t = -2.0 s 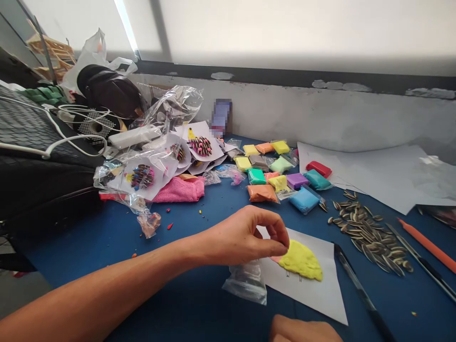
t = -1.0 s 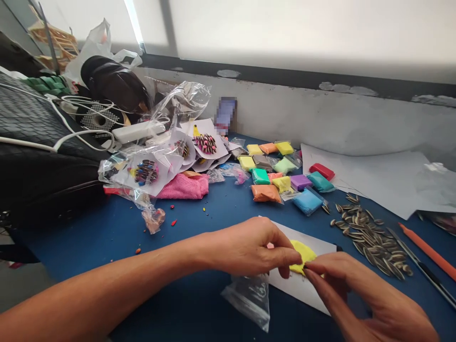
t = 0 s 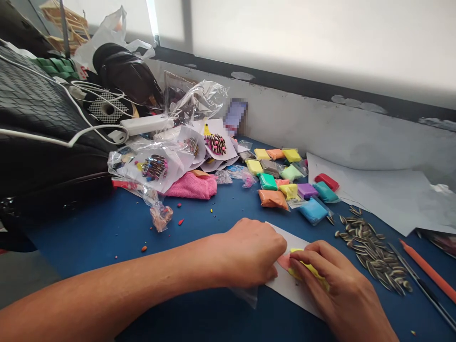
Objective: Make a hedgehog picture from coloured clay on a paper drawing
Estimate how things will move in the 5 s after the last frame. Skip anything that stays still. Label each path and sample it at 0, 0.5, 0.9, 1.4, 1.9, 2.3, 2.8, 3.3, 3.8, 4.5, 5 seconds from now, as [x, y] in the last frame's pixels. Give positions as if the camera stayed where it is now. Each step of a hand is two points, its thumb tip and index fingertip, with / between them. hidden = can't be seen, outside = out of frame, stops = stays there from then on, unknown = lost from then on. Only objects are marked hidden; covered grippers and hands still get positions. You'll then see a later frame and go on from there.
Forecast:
small clear bag of dark clay: [246, 294] [246, 294] [247, 294] [257, 285] [321, 274] [333, 261] [329, 269] [319, 268] [323, 277] [335, 285] [332, 281]
left hand: [271, 271]/[267, 265] [269, 270]/[267, 265] [273, 271]/[269, 264] [301, 259]/[295, 249] [336, 279]/[351, 252] [330, 259]/[320, 236] [333, 265]/[327, 254] [323, 254]/[311, 257] [330, 273]/[331, 266] [335, 308]/[327, 287] [319, 283]/[325, 270]
right hand: [291, 263]/[289, 265] [295, 267]/[289, 260] [301, 281]/[285, 254] [316, 282]/[304, 262] [324, 294]/[308, 305] [359, 282]/[320, 283] [335, 274]/[323, 282] [347, 279]/[348, 281] [350, 288]/[342, 302] [355, 295]/[348, 317] [343, 296]/[322, 292]

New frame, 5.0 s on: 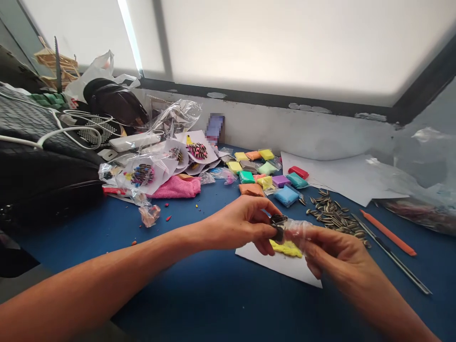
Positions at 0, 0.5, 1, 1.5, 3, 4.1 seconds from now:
left hand: [279, 235]/[285, 225] [276, 239]/[281, 230] [276, 232]/[276, 226] [282, 237]/[279, 226] [291, 242]/[293, 225] [304, 223]/[285, 229]
right hand: [293, 236]/[286, 245] [286, 235]/[285, 249] [286, 236]/[280, 235] [281, 249]/[275, 238] [293, 241]/[288, 229] [291, 242]/[288, 241]

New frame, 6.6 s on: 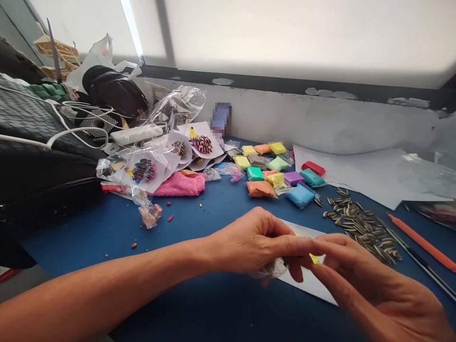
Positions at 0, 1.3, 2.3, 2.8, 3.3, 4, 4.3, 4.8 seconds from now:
left hand: [326, 247]/[313, 283] [266, 262]/[284, 233] [265, 264]/[259, 249] [262, 259]/[253, 253] [262, 261]/[254, 255] [266, 261]/[256, 256] [266, 260]/[254, 257] [270, 269]/[273, 269]

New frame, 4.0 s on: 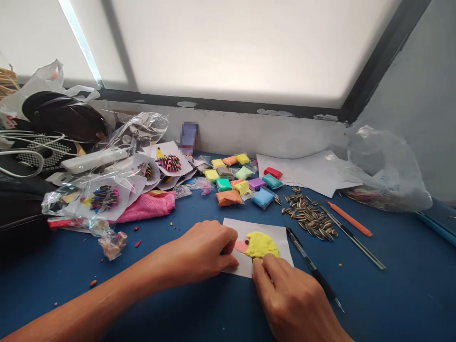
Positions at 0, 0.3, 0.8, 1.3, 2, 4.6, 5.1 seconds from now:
left hand: [232, 261]/[223, 259] [233, 260]/[222, 260] [236, 267]/[239, 266] [244, 269]/[246, 275] [243, 270]/[237, 281] unknown
right hand: [268, 271]/[254, 267] [269, 275]/[255, 267] [271, 283]/[252, 259] [270, 287]/[251, 259] [278, 289]/[256, 267] [276, 295]/[262, 301] [264, 284]/[263, 297]

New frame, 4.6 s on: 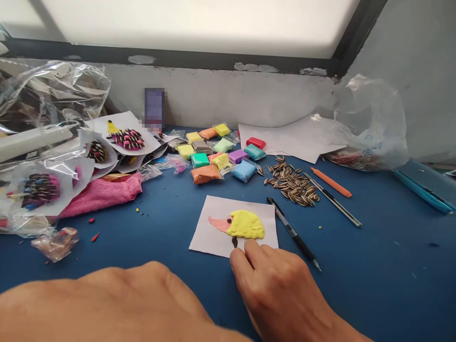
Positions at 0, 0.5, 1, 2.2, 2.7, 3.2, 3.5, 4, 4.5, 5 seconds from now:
small clear bag of dark clay: hidden hidden [207, 303] [236, 220] [237, 220] [236, 224] [234, 227] [232, 227] [232, 223] [226, 225]
right hand: [255, 268]/[240, 276] [242, 259]/[242, 271] [262, 247]/[248, 256] [254, 214]/[257, 220] [252, 216]/[232, 220] [243, 224]/[235, 225] [242, 223]/[231, 230] [235, 235]/[224, 234] [237, 235]/[228, 227] [235, 237]/[234, 244]

